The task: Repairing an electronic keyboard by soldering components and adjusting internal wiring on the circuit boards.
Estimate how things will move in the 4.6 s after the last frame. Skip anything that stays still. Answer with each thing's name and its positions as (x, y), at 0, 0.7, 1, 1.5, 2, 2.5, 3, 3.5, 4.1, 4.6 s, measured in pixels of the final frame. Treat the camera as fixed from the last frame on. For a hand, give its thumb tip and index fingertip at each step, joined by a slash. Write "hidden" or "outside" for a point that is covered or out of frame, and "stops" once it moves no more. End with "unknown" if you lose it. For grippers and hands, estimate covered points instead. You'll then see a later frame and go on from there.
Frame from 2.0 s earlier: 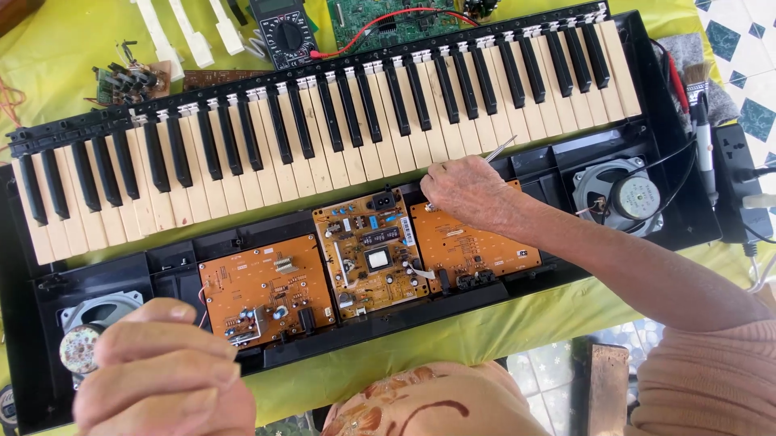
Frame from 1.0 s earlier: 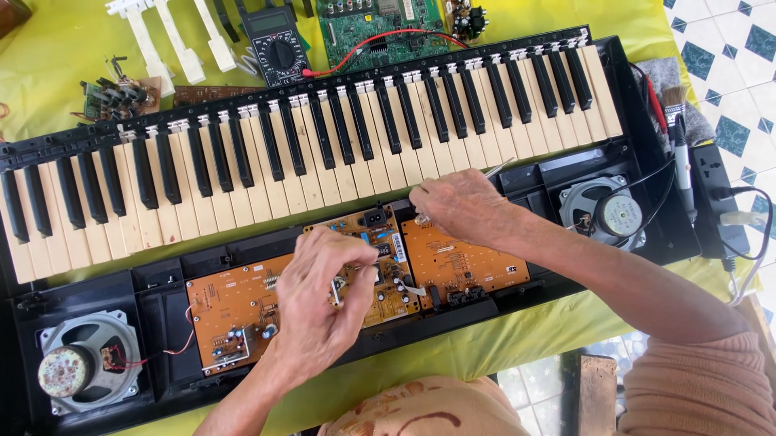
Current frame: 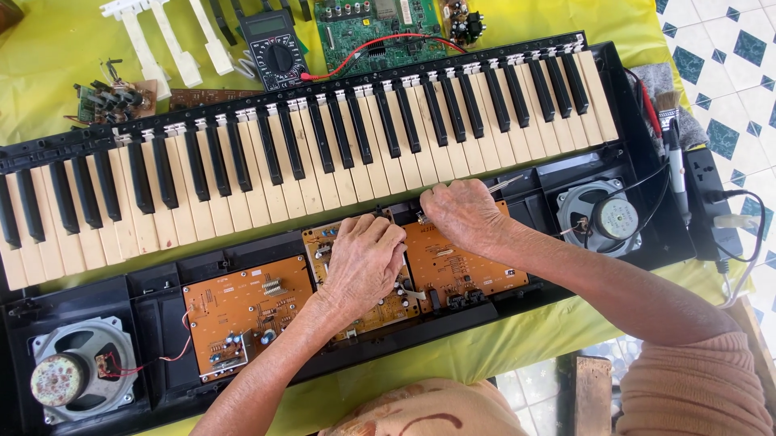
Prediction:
clear-handled tester screwdriver: (495, 188) (494, 192) (508, 210) (468, 288) (440, 310) (443, 323) (325, 286) (356, 316) (315, 332) (312, 327)
small metal screw: hidden hidden hidden hidden (405, 312) (393, 311) (339, 276) hidden hidden hidden
left hand: (401, 245)/(398, 244) (398, 242)/(398, 240) (401, 238)/(409, 240) (402, 281)/(410, 289) (399, 312)/(407, 309) (390, 316)/(398, 317) (344, 284)/(351, 280) (385, 310)/(390, 305) (347, 328)/(359, 324) (347, 329)/(358, 328)
right hand: (443, 213)/(441, 209) (437, 224)/(438, 208) (417, 246)/(421, 237) (409, 288)/(406, 286) (427, 303)/(419, 309) (408, 328)/(405, 314) (384, 381)/(360, 318) (386, 309)/(384, 302) (411, 302)/(419, 302) (409, 308)/(415, 306)

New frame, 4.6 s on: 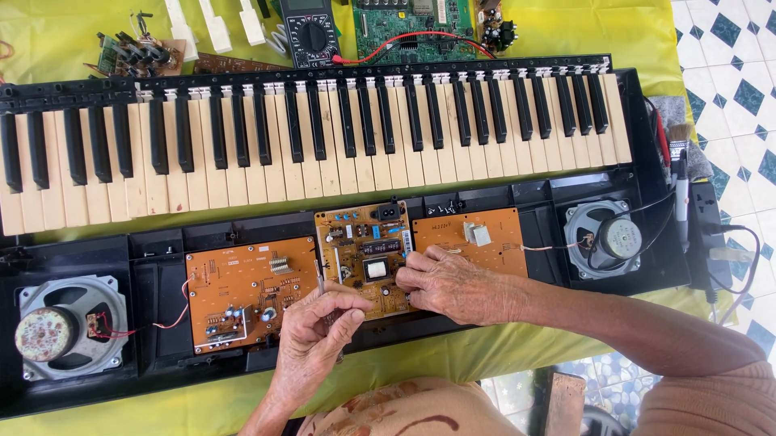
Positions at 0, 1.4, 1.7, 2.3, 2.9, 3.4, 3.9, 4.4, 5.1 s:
clear-handled tester screwdriver: (326, 305) (347, 294) (348, 292) (354, 285) (359, 294) (372, 284) (423, 283) (477, 311) (476, 321)
left hand: (361, 311)/(371, 311) (381, 309)/(392, 310) (383, 308)/(395, 308) (386, 304)/(398, 303) (387, 299)/(401, 288) (385, 284)/(402, 260) (415, 276)/(431, 234) (409, 306)/(414, 311) (438, 292)/(418, 303)
right hand: (416, 300)/(420, 299) (427, 292)/(431, 304) (419, 291)/(426, 303) (433, 292)/(436, 305) (430, 297)/(431, 305) (436, 301)/(433, 299) (430, 308)/(421, 301) (471, 317)/(472, 311) (465, 326)/(471, 318)

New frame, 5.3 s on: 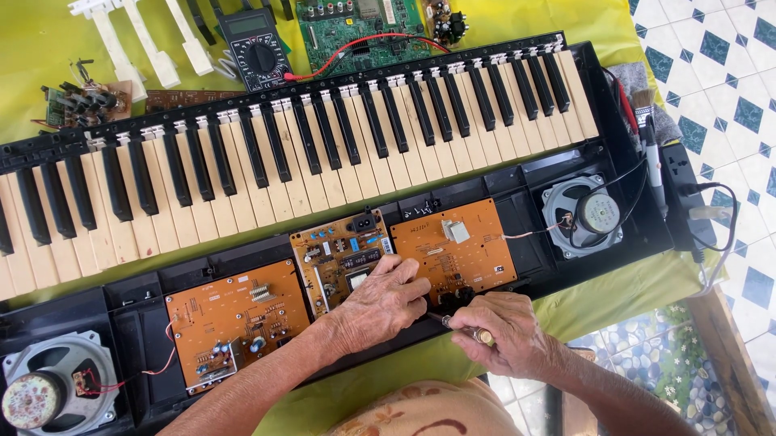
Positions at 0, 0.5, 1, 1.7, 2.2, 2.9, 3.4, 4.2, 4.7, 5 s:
clear-handled tester screwdriver: (461, 326) (462, 324) (468, 309) (474, 301) (543, 313) (447, 268) (451, 251) (418, 295) (479, 278) (495, 264)
left hand: (422, 296)/(404, 310) (426, 292)/(402, 311) (422, 292)/(402, 307) (419, 294)/(401, 309) (422, 284)/(421, 290) (387, 253)/(391, 241) (387, 245)/(385, 233) (386, 244)/(384, 243) (404, 272)/(390, 237) (407, 280)/(389, 240)
right hand: (451, 332)/(455, 323) (458, 330)/(459, 321) (485, 309)/(475, 299) (495, 294)/(484, 292) (517, 290)/(510, 296) (432, 267)/(432, 266) (433, 258)/(428, 256) (413, 301)/(411, 297) (436, 294)/(440, 289) (450, 270)/(453, 266)

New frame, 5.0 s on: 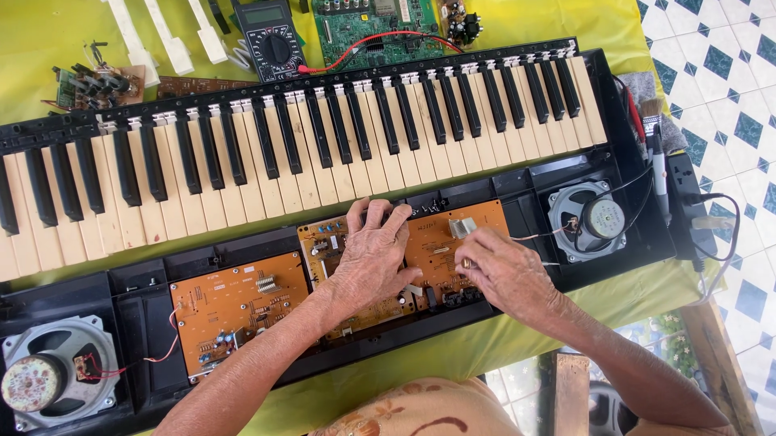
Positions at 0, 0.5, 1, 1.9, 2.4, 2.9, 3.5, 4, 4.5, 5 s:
clear-handled tester screwdriver: (503, 264) (480, 288) (490, 285) (476, 260) (479, 259) (458, 259) (471, 259) (443, 237) (283, 275) (229, 280)
left hand: (415, 277)/(399, 236) (407, 257)/(397, 240) (399, 250)/(397, 240) (391, 248)/(398, 233) (393, 247)/(398, 233) (392, 247)/(398, 239) (394, 248)/(397, 239) (396, 253)/(397, 244) (405, 241)/(405, 240) (402, 242)/(403, 243)
right hand: (458, 269)/(461, 265) (437, 294)/(437, 291) (430, 305)/(428, 302) (432, 298)/(428, 300) (425, 300)/(428, 303) (413, 300)/(417, 303) (421, 296)/(419, 289) (409, 249)/(414, 251) (255, 314)/(256, 302) (213, 339)/(211, 320)

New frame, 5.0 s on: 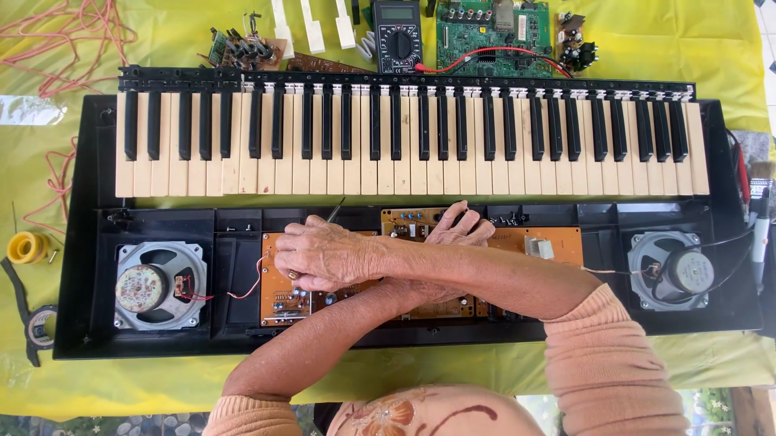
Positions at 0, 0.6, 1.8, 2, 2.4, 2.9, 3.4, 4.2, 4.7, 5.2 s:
left hand: (477, 245)/(478, 245) (481, 239)/(483, 229) (468, 245)/(475, 240) (470, 245)/(475, 242) stops
right hand: (291, 288)/(293, 271) (368, 331)/(369, 327) (466, 301)/(481, 306) (465, 299)/(474, 301) (482, 284)/(486, 286) (485, 308)/(482, 309) (469, 294)/(483, 297) (470, 307)/(480, 302) (470, 305)/(485, 305) (473, 307)/(477, 307)

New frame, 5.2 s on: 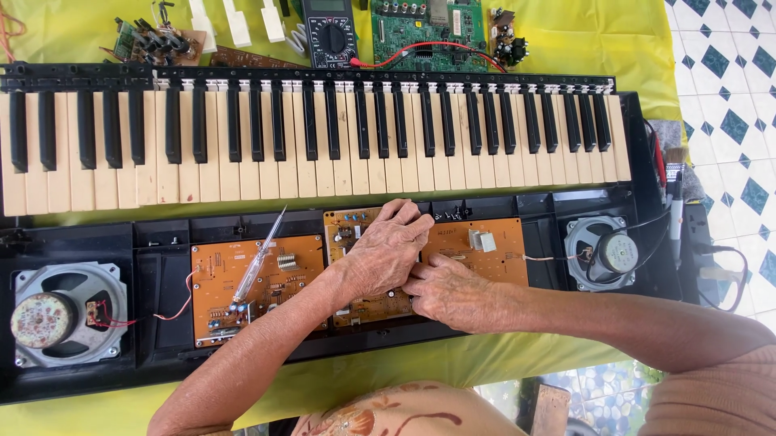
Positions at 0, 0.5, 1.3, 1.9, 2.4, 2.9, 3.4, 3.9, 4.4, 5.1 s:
clear-handled tester screwdriver: (258, 258) (258, 258) (258, 258) (258, 258) (258, 258) (258, 258) (258, 258) (261, 262) (237, 269) (433, 306)
left hand: (412, 248)/(415, 247) (410, 249)/(414, 246) (410, 249)/(416, 245) (408, 248)/(416, 244) (408, 255)/(418, 250) (414, 253)/(418, 247) (381, 250)/(390, 218) (271, 265)/(255, 266) (241, 285)/(236, 295) (415, 320)/(429, 327)
right hand: (423, 305)/(427, 306) (430, 301)/(427, 302) (425, 302)/(427, 303) (427, 305)/(427, 307) (369, 243)/(378, 239) (440, 197)/(450, 202) (469, 204)/(467, 205) (482, 261)/(476, 258) (453, 279)/(450, 273) (455, 345)/(444, 323)

